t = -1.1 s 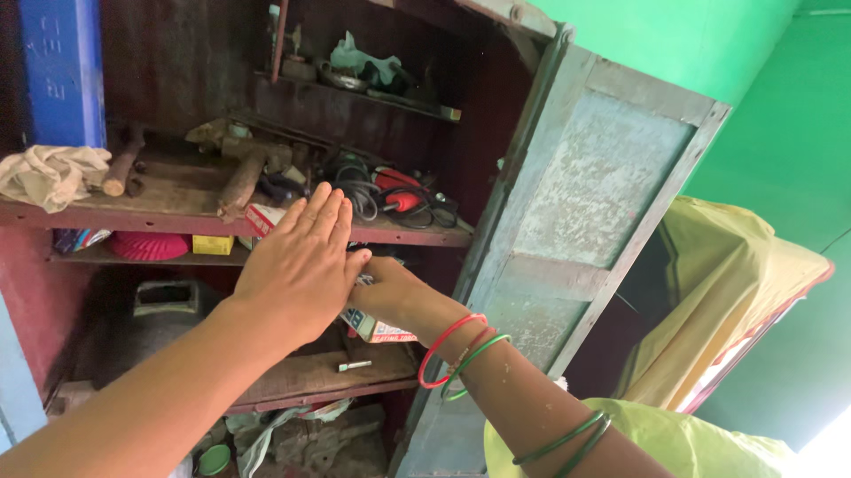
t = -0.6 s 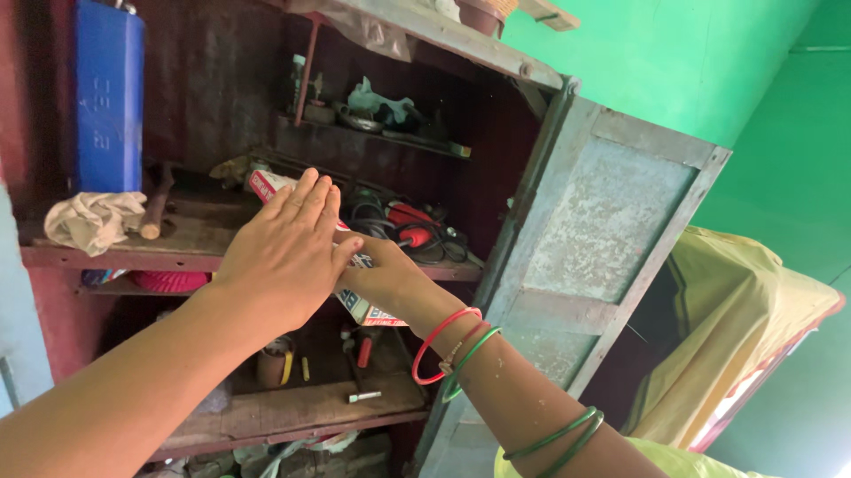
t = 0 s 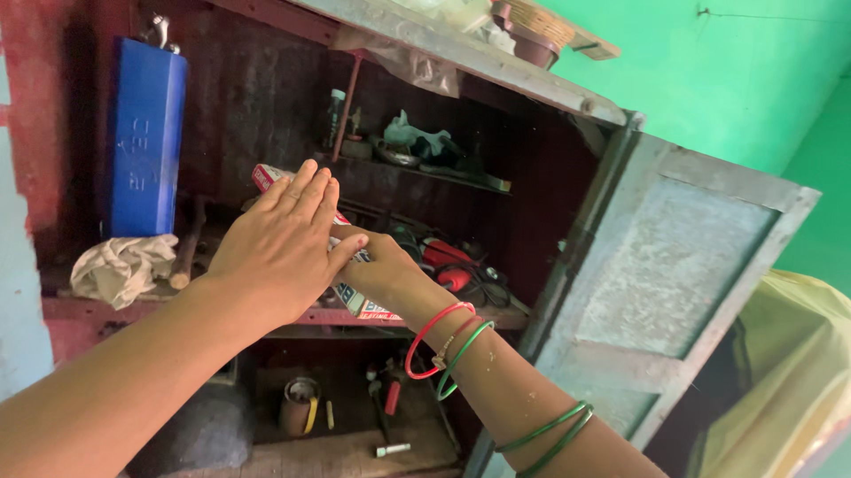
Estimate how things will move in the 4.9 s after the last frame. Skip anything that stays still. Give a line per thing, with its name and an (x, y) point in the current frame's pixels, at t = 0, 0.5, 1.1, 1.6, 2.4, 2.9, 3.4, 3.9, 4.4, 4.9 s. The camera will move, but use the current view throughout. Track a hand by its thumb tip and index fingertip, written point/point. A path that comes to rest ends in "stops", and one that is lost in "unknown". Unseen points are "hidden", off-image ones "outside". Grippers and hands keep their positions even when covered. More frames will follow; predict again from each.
red and white BESTO heating torch box: (323, 246) (321, 212) (281, 234) (256, 234) (244, 251) stops
left hand: (360, 243)/(325, 178) (345, 188)/(318, 136) (329, 196)/(306, 150) (279, 191)/(264, 153) (274, 209)/(262, 175) (275, 214)/(261, 185) (258, 228)/(248, 201) (259, 236)/(250, 214) (259, 242)/(250, 219) (275, 244)/(270, 218)
right hand: (324, 264)/(311, 229) (314, 230)/(315, 214) (262, 236)/(268, 224) (235, 235)/(256, 223) (223, 270)/(232, 244) (253, 234)/(253, 219) (266, 247)/(261, 239) (262, 239)/(260, 224) (265, 244)/(259, 233) (280, 248)/(284, 234)

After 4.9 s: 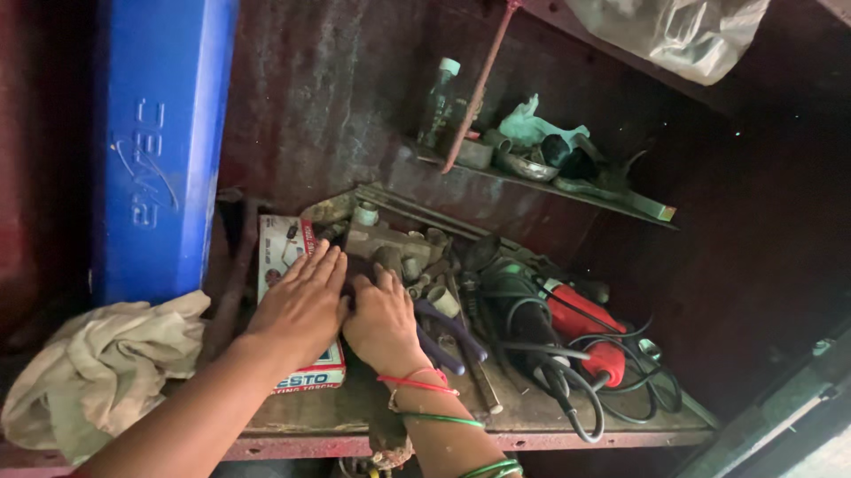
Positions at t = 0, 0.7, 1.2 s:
left hand: (344, 300)/(338, 253) (331, 301)/(315, 258) (328, 297)/(316, 244)
right hand: (350, 303)/(355, 277) (342, 308)/(359, 256) (342, 301)/(360, 251)

